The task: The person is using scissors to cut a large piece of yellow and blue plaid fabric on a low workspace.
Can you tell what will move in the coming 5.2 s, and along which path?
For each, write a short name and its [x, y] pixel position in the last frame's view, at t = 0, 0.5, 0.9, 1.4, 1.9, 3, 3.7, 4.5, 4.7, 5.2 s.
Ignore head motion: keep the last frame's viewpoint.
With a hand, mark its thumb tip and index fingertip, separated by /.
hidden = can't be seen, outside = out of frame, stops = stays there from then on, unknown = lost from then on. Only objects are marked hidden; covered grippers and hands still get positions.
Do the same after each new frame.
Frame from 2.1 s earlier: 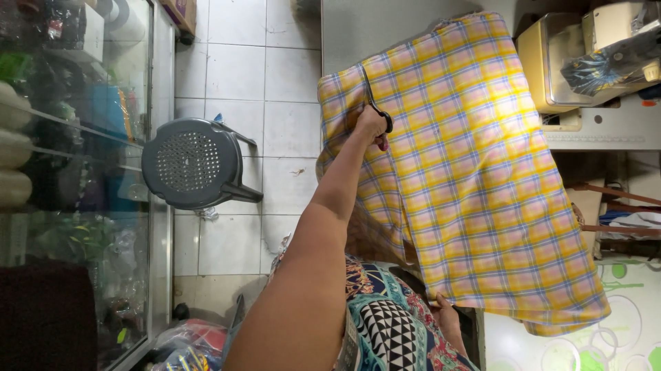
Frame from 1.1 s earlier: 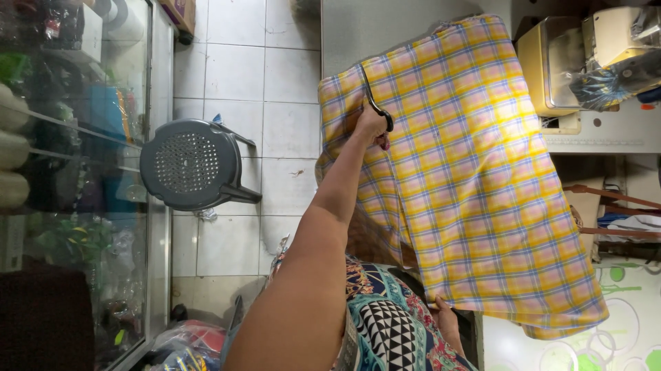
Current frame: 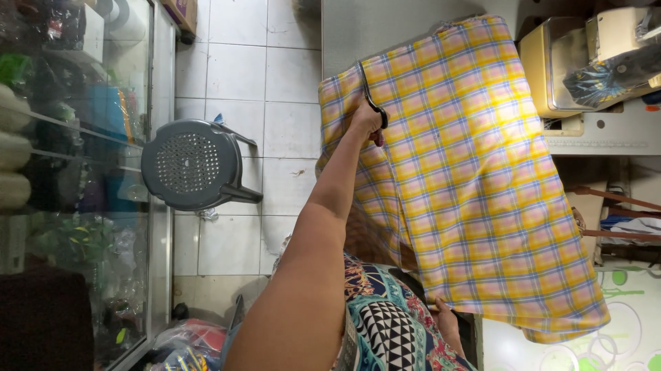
black-handled metal scissors: [370, 100] [364, 102] [322, 125] [307, 237] [339, 282] [369, 141] [499, 105] [416, 186] [384, 237] [392, 338]
yellow and blue plaid fabric: [465, 179] [465, 181] [458, 181] [455, 209] [465, 234] [464, 211] [474, 195] [465, 220] [465, 236] [464, 258]
left hand: [385, 117]/[381, 110] [378, 120]/[376, 109] [339, 133]/[328, 127] [329, 250]/[314, 237] [359, 303]/[346, 288] [395, 151]/[381, 151] [520, 125]/[516, 109] [439, 192]/[428, 176] [404, 243]/[394, 232] [415, 350]/[400, 332]
right hand: [435, 296]/[430, 298] [437, 297]/[438, 295] [435, 297]/[434, 298] [439, 288]/[442, 289] [442, 291]/[445, 290] [458, 321]/[456, 297] [458, 326]/[460, 305] [457, 307]/[460, 293] [471, 291]/[459, 281] [436, 306]/[440, 306]

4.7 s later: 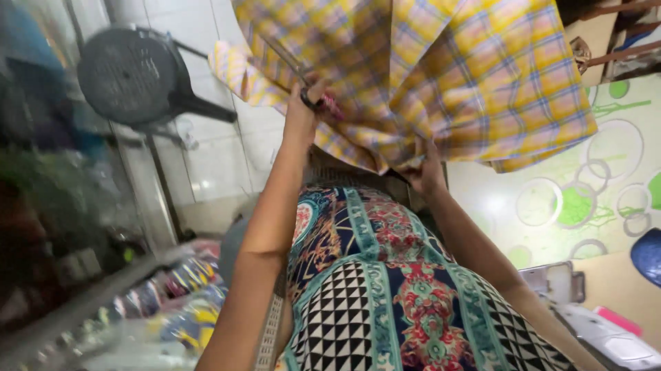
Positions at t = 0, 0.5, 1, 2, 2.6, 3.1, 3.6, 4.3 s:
black-handled metal scissors: [304, 80] [340, 198] [364, 217] [388, 218] [389, 223] [389, 227] [390, 215] [390, 214]
yellow and blue plaid fabric: [413, 74] [411, 98] [409, 102] [410, 125] [416, 145] [414, 146] [418, 146] [417, 140]
left hand: [326, 80]/[318, 75] [363, 204]/[350, 192] [386, 231]/[375, 209] [408, 251]/[397, 220] [415, 248]/[395, 216] [411, 249]/[401, 233] [413, 238]/[389, 206] [412, 237]/[389, 205]
right hand: [423, 135]/[416, 133] [388, 160]/[397, 164] [389, 139]/[393, 133] [390, 161]/[382, 171] [390, 179]/[377, 182] [392, 184]/[381, 184] [392, 181]/[378, 184] [392, 180]/[378, 175]

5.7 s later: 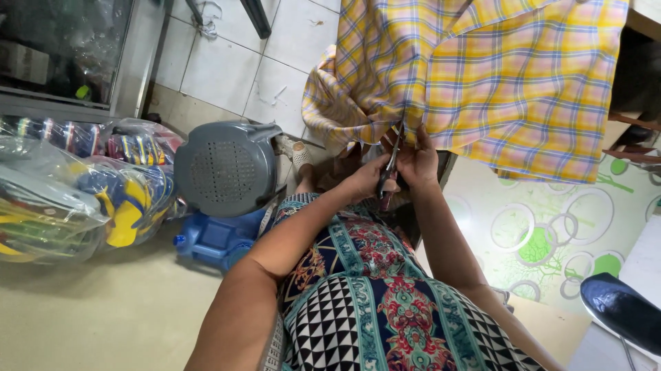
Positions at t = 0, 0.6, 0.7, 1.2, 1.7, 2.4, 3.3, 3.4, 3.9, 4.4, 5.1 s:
right hand: [426, 123]/[409, 120] [427, 124]/[406, 118] [428, 123]/[404, 117] [421, 136]/[413, 128] [423, 113]/[423, 114] [417, 107]/[413, 115] [418, 103]/[416, 108] [417, 104]/[416, 110] [418, 107]/[416, 110] [421, 107]/[406, 111] [418, 108]/[409, 116]

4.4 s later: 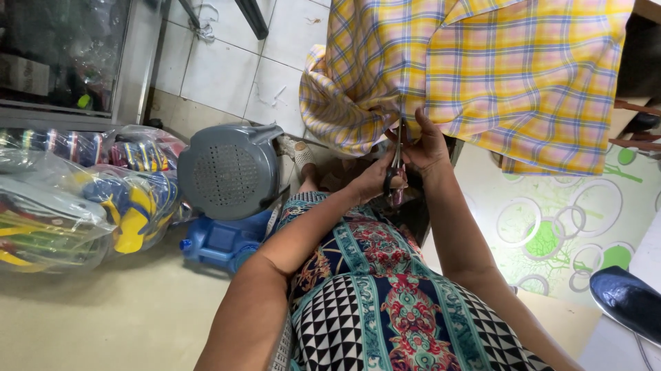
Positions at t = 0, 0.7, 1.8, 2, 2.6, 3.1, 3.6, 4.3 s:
black-handled metal scissors: [398, 155] [398, 153] [396, 140] [396, 141] [396, 136] [396, 131] [396, 126] [394, 121]
yellow and blue plaid fabric: [466, 75] [468, 74] [467, 69] [466, 69] [465, 66] [465, 65] stops
left hand: [408, 188]/[409, 155] [407, 186]/[407, 164] [404, 175]/[404, 151] [404, 174]/[405, 149] [409, 164]/[404, 145] [409, 155]/[406, 135] [407, 152]/[406, 133] [403, 143]/[402, 129]
right hand: [419, 102]/[404, 107] [415, 103]/[406, 113] [406, 119]/[402, 121] [406, 120]/[404, 121] [403, 123]/[405, 124] [405, 125]/[404, 126] [404, 123]/[402, 124] [409, 125]/[405, 125]

